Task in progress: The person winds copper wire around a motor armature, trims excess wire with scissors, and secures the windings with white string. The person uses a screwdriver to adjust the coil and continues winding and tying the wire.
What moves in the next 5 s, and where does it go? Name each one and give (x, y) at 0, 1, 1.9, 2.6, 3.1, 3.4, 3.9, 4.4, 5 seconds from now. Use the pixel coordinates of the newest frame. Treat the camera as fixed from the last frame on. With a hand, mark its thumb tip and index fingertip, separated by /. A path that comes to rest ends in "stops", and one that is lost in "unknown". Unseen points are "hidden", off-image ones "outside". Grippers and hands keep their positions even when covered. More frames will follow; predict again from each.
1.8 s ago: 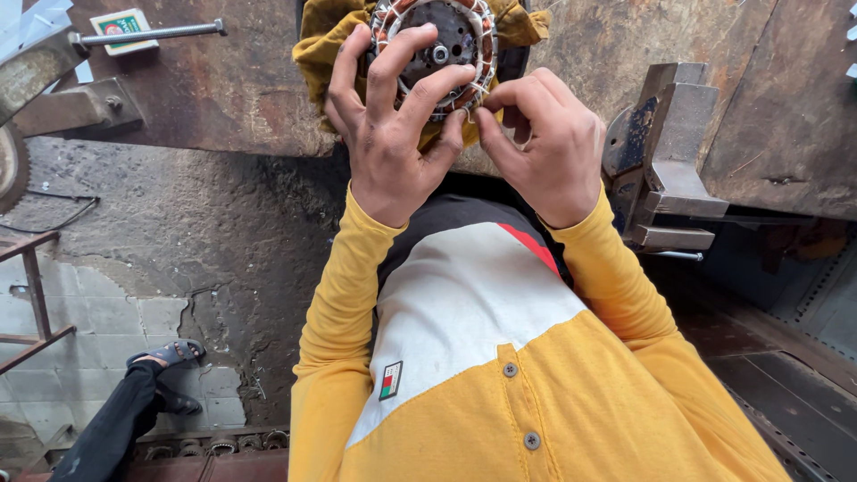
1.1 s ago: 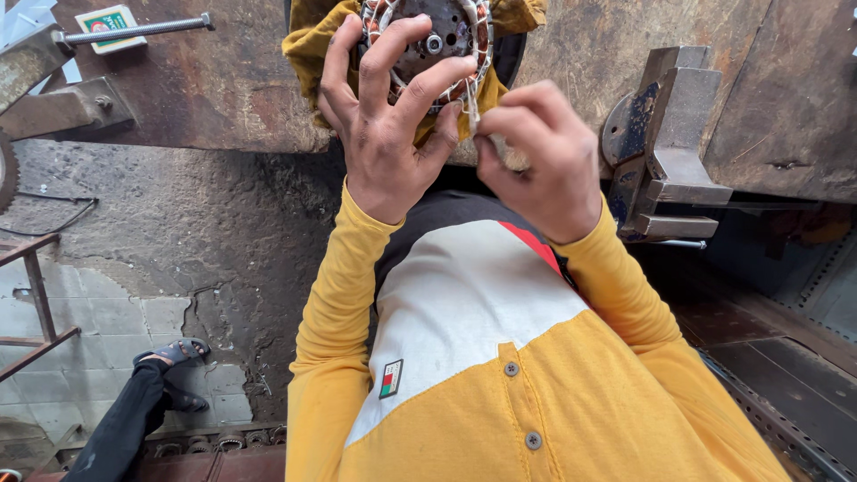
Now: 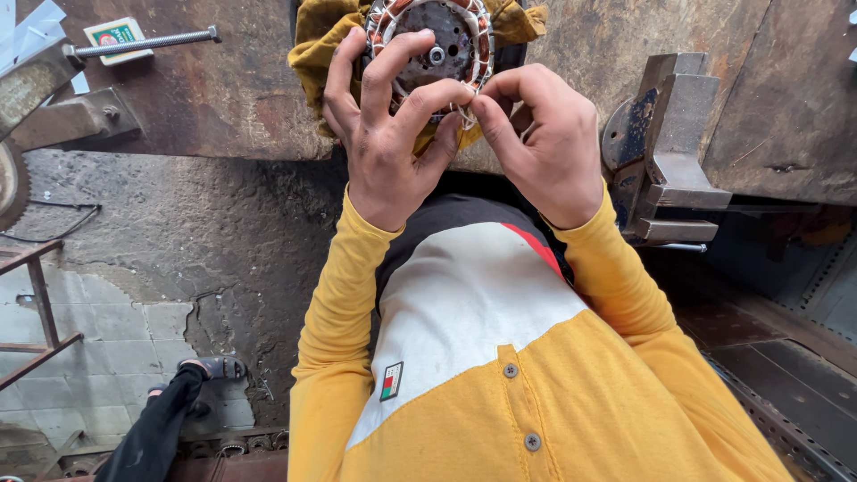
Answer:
white string: (469, 107) (475, 103) (490, 98) (483, 120) (492, 95) (480, 102) (477, 119) (493, 157) (450, 116)
left hand: (453, 115)/(462, 95) (460, 112)/(465, 95) (448, 116)/(479, 86) (456, 114)/(469, 102) (455, 113)/(469, 86) (444, 114)/(474, 79) (454, 110)/(467, 74) (454, 111)/(454, 78) (413, 101)/(439, 68)
right hand: (481, 99)/(492, 96) (484, 93)/(496, 87) (501, 105)/(511, 75) (546, 109)/(531, 90) (516, 81)/(524, 77) (511, 45)/(518, 36) (468, 157)/(486, 149) (510, 212)/(515, 205) (450, 133)/(456, 119)

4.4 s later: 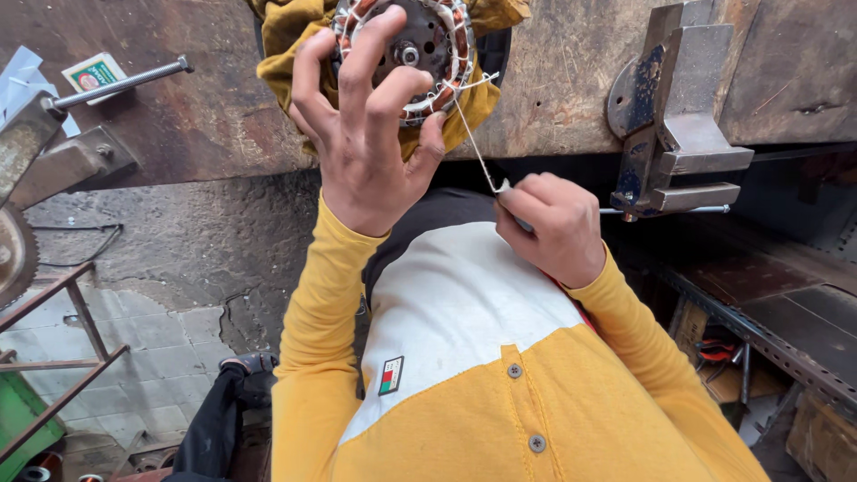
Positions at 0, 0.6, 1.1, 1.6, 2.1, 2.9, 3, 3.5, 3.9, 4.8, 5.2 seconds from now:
white string: (478, 150) (423, 115) (424, 139) (397, 136) (450, 95) (446, 108) (444, 107) (457, 106) (476, 95) (453, 107) (458, 99)
thin copper wire piece: hidden hidden hidden (389, 255) (425, 225) (477, 181) (486, 178) (531, 167) (560, 159) hidden hidden
round copper-wound motor armature: (404, 51) (398, 37) (397, 31) (400, 32) (401, 35) (388, 32) (388, 34) (369, 33) (369, 31) (376, 63) (381, 68)
left hand: (428, 109)/(419, 77) (382, 105)/(399, 70) (383, 101)/(385, 81) (384, 104)/(389, 82) (381, 115)/(396, 96) (411, 128)/(386, 89) (414, 100)/(393, 81) (397, 89)/(404, 68) (409, 119)/(426, 93) (412, 167)/(429, 152) (406, 164)/(408, 173)
right hand: (501, 206)/(505, 199) (425, 133)/(429, 119) (414, 192)/(428, 187) (396, 185)/(398, 198) (570, 93)/(544, 124) (503, 150)/(483, 153) (533, 135)/(512, 148) (558, 129)/(540, 151) (574, 94)/(553, 122) (574, 12)/(557, 64) (576, 0)/(559, 55)

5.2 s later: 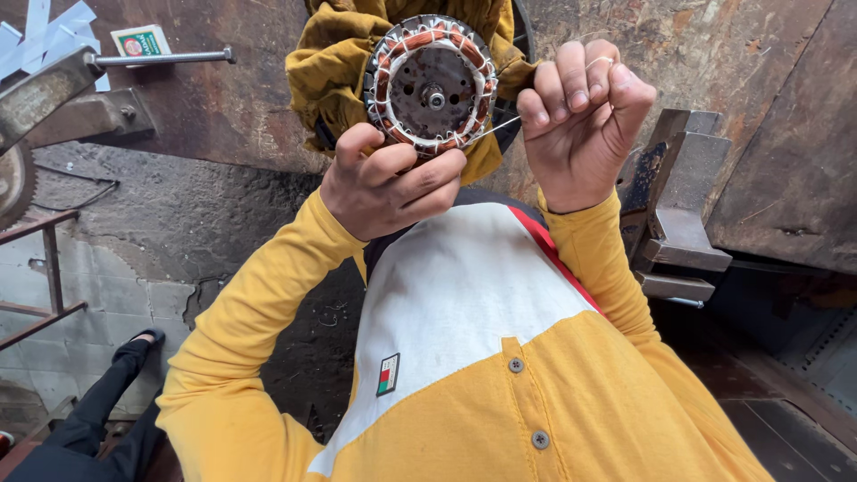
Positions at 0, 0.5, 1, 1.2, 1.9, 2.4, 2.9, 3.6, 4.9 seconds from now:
white string: (501, 126) (502, 156) (484, 153) (515, 142) (546, 138) (530, 144) (545, 134) (543, 134) (538, 141)
round copper-wound motor armature: (431, 87) (438, 88) (494, 77) stops
left hand: (439, 175)/(440, 183) (461, 171)/(467, 168) (467, 172)/(469, 153) (489, 159)/(482, 141) (516, 158)/(531, 121) (525, 180)/(532, 153) (528, 165)/(538, 150) (520, 167)/(524, 146) (534, 140)/(524, 139)
right hand: (624, 63)/(599, 106) (570, 145)/(582, 165) (501, 160)/(504, 146) (530, 160)/(531, 141) (561, 150)/(554, 134) (549, 156)/(551, 138) (548, 139)/(567, 120) (557, 142)/(570, 125) (546, 150)/(551, 134)

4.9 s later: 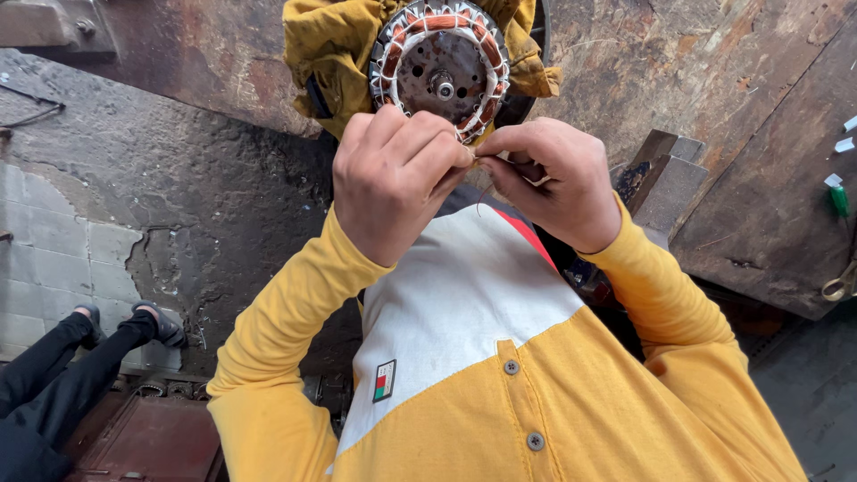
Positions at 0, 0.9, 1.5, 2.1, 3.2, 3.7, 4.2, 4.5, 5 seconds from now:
gold-handled scissors: (845, 274) (845, 274) (845, 274) hidden (852, 201) outside (704, 137) (621, 143) (608, 135)
white string: (477, 157) (482, 151) (488, 150) (520, 185) hidden hidden (541, 119) (559, 128) (565, 129)
thin copper wire piece: (479, 204) hidden hidden (528, 196) hidden hidden hidden hidden hidden
left hand: (472, 157)/(460, 155) (441, 181)/(451, 171) (454, 176)/(466, 163) (479, 178)/(504, 164) (448, 205)/(450, 194) (425, 59)/(401, 72) (542, 110)/(530, 104) (562, 137)/(547, 135) (571, 143)/(554, 138)
right hand: (487, 166)/(492, 151) (495, 151)/(514, 138) (501, 141)/(533, 121) (725, 245)/(728, 232) (812, 207)/(836, 188) outside (678, 131)/(672, 112) (611, 140)/(595, 119) (600, 139)/(609, 122)

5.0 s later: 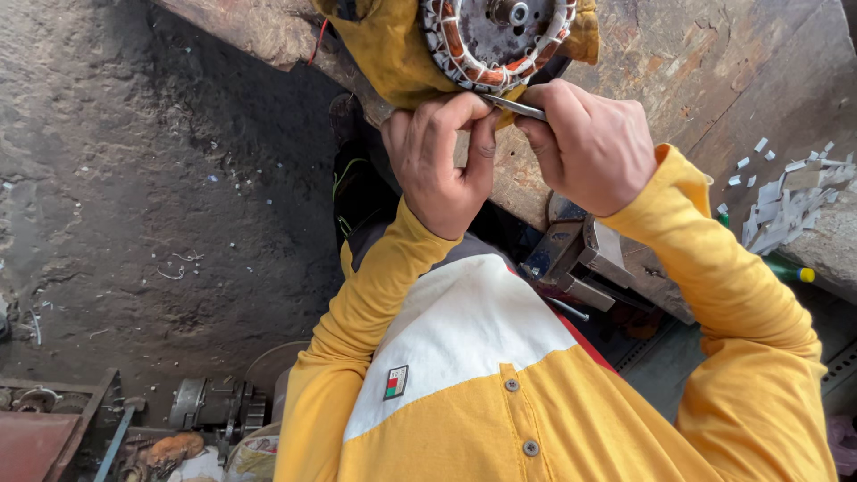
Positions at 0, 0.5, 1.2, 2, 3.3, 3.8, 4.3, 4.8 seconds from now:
gold-handled scissors: (536, 114) (546, 131) (603, 148) (633, 79) stops
white string: (493, 96) (500, 105) (460, 155) (494, 251) (548, 220) (537, 188) (547, 197) (548, 176)
thin copper wire piece: hidden hidden hidden (520, 215) (555, 154) (534, 145) (514, 147) (560, 200)
left hand: (496, 116)/(480, 104) (495, 123)/(484, 115) (451, 154)/(441, 137) (468, 212)/(476, 201) (509, 207)/(498, 201) (507, 189)/(496, 138) (550, 213)/(575, 166) (545, 182)/(548, 167)
right hand: (523, 125)/(535, 108) (514, 141)/(532, 122) (555, 144)/(573, 124) (529, 226)/(522, 190) (597, 224)/(595, 220) (611, 233)/(612, 227) (596, 216)/(593, 208) (571, 208)/(619, 182)

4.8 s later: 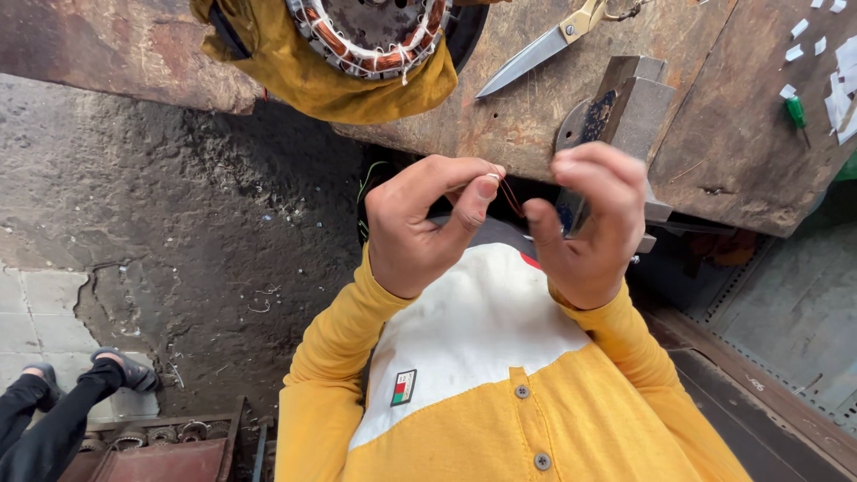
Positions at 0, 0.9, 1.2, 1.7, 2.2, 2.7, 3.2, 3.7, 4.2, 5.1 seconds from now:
gold-handled scissors: (569, 31) (569, 31) (569, 31) (569, 31) (569, 31) (569, 31) (569, 31) (522, 69) (663, 87) (579, 231)
white string: (493, 178) (507, 179) (509, 180) (506, 166) (512, 170) (515, 196) (516, 170) (504, 172) (492, 175) (511, 168)
thin copper wire piece: (512, 198) (489, 147) (515, 166) (531, 139) (522, 166) hidden hidden hidden (501, 157) (558, 146)
left hand: (491, 184)/(491, 169) (499, 181)/(494, 165) (501, 179)/(500, 162) (496, 177)/(495, 157) (498, 175)/(505, 153) (509, 191)/(515, 158) (509, 173)/(513, 140) (493, 167)/(490, 154) (486, 186)/(479, 165) (506, 175)/(500, 153)
right hand: (529, 203)/(570, 163) (513, 194)/(522, 177) (510, 188)/(528, 170) (523, 179)/(542, 166) (517, 171)/(532, 158) (526, 184)/(527, 165) (536, 166)/(534, 147) (523, 81)/(505, 53) (652, 21)/(655, 19) (580, 226)/(517, 218)

